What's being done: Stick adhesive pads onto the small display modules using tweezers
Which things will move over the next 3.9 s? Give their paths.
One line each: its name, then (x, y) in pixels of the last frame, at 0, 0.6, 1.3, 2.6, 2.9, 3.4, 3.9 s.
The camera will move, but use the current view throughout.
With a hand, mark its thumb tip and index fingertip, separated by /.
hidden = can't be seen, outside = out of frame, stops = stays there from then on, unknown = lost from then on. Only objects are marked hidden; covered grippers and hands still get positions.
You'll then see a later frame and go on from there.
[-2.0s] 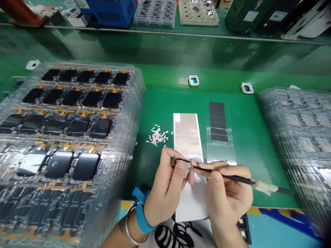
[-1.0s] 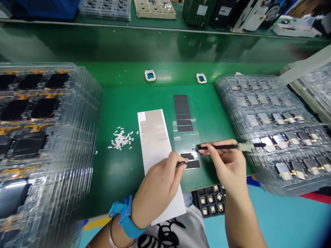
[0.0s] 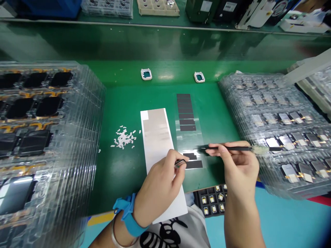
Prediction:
black tweezers with taped handle: (241, 149) (244, 186) (219, 183) (201, 161) (204, 168) stops
small display module: (180, 163) (154, 169) (155, 163) (152, 158) stops
left hand: (183, 164)/(187, 163) (163, 168)/(174, 159) (158, 160)/(167, 138) (153, 161)/(160, 136) (154, 162)/(160, 136) (154, 163)/(160, 136) (154, 159)/(162, 136)
right hand: (219, 144)/(223, 147) (200, 175)/(213, 180) (182, 171)/(189, 174) (173, 160)/(179, 159) (171, 164)/(177, 164) (170, 165)/(175, 165) (174, 163)/(179, 163)

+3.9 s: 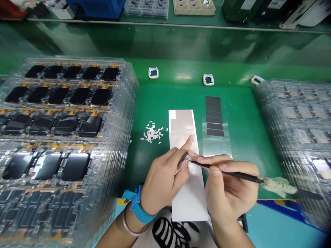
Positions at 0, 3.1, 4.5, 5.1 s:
black tweezers with taped handle: (252, 178) hidden (189, 154) (181, 126)
small display module: (19, 166) (175, 240) (167, 161) (164, 159)
left hand: (185, 159)/(193, 137) (155, 236)/(170, 227) (172, 158)/(176, 160) (166, 158)/(167, 156)

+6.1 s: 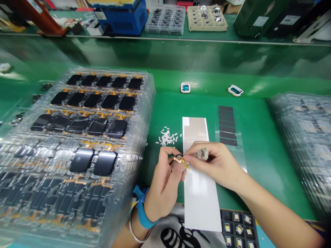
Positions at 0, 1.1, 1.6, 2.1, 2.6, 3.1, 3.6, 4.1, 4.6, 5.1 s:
black tweezers with taped handle: (203, 154) (260, 157) (226, 160) (244, 163) (260, 189) (255, 189) (254, 188) (255, 189) (273, 184) (232, 183)
small display module: (178, 163) (182, 160) (184, 157) (182, 156) (192, 169) (192, 166) (192, 167) (192, 168) (190, 169) (195, 171)
beige adhesive pad: hidden hidden (194, 157) (198, 163) (194, 171) (193, 168) (193, 169) hidden hidden hidden
left hand: (179, 159)/(179, 160) (181, 156)/(184, 159) (184, 156)/(186, 160) (182, 155)/(186, 160) (188, 158)/(192, 163) (190, 159)/(192, 162) (190, 160)/(192, 162) (191, 162)/(191, 163) (199, 166)/(188, 164) (193, 164)/(192, 165)
right hand: (184, 157)/(188, 166) (242, 152)/(218, 166) (205, 157)/(202, 160) (227, 159)/(229, 162) (230, 176)/(237, 179) (227, 176)/(236, 180) (228, 175)/(234, 180) (227, 176)/(234, 179) (243, 172)/(243, 171) (202, 170)/(203, 164)

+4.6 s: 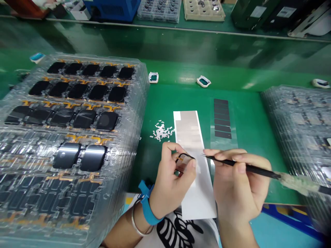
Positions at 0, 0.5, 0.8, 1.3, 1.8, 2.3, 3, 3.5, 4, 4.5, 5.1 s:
black tweezers with taped handle: (266, 173) (226, 174) (219, 172) (223, 175) (233, 192) (242, 188) (235, 196) (245, 191) (251, 183) (250, 181) (264, 190)
small display module: (185, 162) (189, 164) (189, 163) (188, 164) (203, 163) (200, 171) (200, 169) (201, 169) (206, 166) (206, 165) (210, 168)
left hand: (193, 159)/(183, 157) (187, 157)/(186, 158) (188, 158)/(188, 158) (188, 163)/(188, 158) (195, 160)/(198, 161) (177, 146)/(177, 155) (191, 161)/(195, 166) (178, 154)/(180, 159) (182, 153)/(183, 154) (176, 150)/(177, 154) (173, 153)/(182, 137)
right hand: (237, 163)/(238, 162) (196, 163)/(198, 156) (194, 162)/(192, 160) (195, 162)/(194, 162) (206, 165)/(208, 165) (207, 167)/(207, 169) (203, 169)/(204, 168) (206, 166)/(208, 166) (212, 162)/(212, 163) (213, 161)/(213, 162) (215, 166)/(216, 164)

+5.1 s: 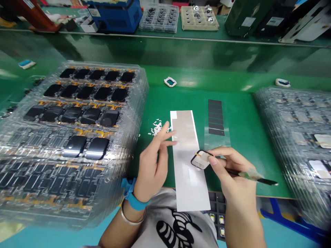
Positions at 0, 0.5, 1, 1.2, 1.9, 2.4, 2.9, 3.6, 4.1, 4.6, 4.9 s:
black tweezers with taped handle: (247, 176) (290, 160) (273, 162) (272, 162) (289, 162) (284, 180) (276, 187) (265, 182) (262, 180) (260, 177) (259, 175)
small display module: (201, 160) (217, 175) (225, 178) (225, 177) (214, 166) (198, 163) (195, 161) (196, 154) stops
white backing sheet with beige pads: (187, 157) (186, 155) (179, 143) (179, 147) stops
left hand: (168, 146)/(175, 131) (214, 175)/(219, 174) (223, 179)/(224, 177) (222, 177)/(221, 178) (214, 167)/(217, 171) (202, 163)/(200, 164) (198, 161)/(210, 155) (197, 157)/(204, 137) stops
right hand: (206, 158)/(207, 157) (285, 153)/(255, 159) (244, 156)/(245, 159) (243, 156)/(242, 158) (269, 157)/(271, 157) (240, 170)/(257, 170) (228, 171)/(248, 172) (218, 167)/(237, 167) (216, 166)/(235, 165) (218, 164)/(234, 165) (220, 165)/(234, 164)

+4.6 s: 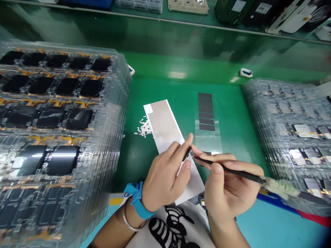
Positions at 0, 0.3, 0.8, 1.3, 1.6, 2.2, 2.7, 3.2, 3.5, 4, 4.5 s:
black tweezers with taped handle: (254, 178) (254, 176) (253, 176) (254, 183) (254, 184) (255, 183) (258, 183) (253, 184) (271, 187) outside outside
small display module: (188, 154) (188, 154) (188, 153) (187, 154) (187, 154) (187, 155) (187, 157) (186, 156) (184, 153) (301, 133) (318, 134)
left hand: (189, 159)/(194, 135) (189, 158)/(194, 135) (189, 158)/(195, 135) (188, 157)/(194, 135) (188, 157)/(194, 136) (190, 158)/(194, 136) (187, 156)/(195, 137) (184, 156)/(194, 136) (185, 157)/(190, 133) (200, 193)/(203, 182) (177, 170)/(170, 181)
right hand: (211, 164)/(228, 166) (212, 165)/(228, 165) (211, 164)/(227, 165) (210, 167)/(230, 169) (208, 167)/(226, 169) (209, 168)/(226, 170) (213, 167)/(229, 168) (207, 168)/(222, 171) (223, 168)/(226, 165) (298, 137)/(292, 145) (316, 137)/(309, 134)

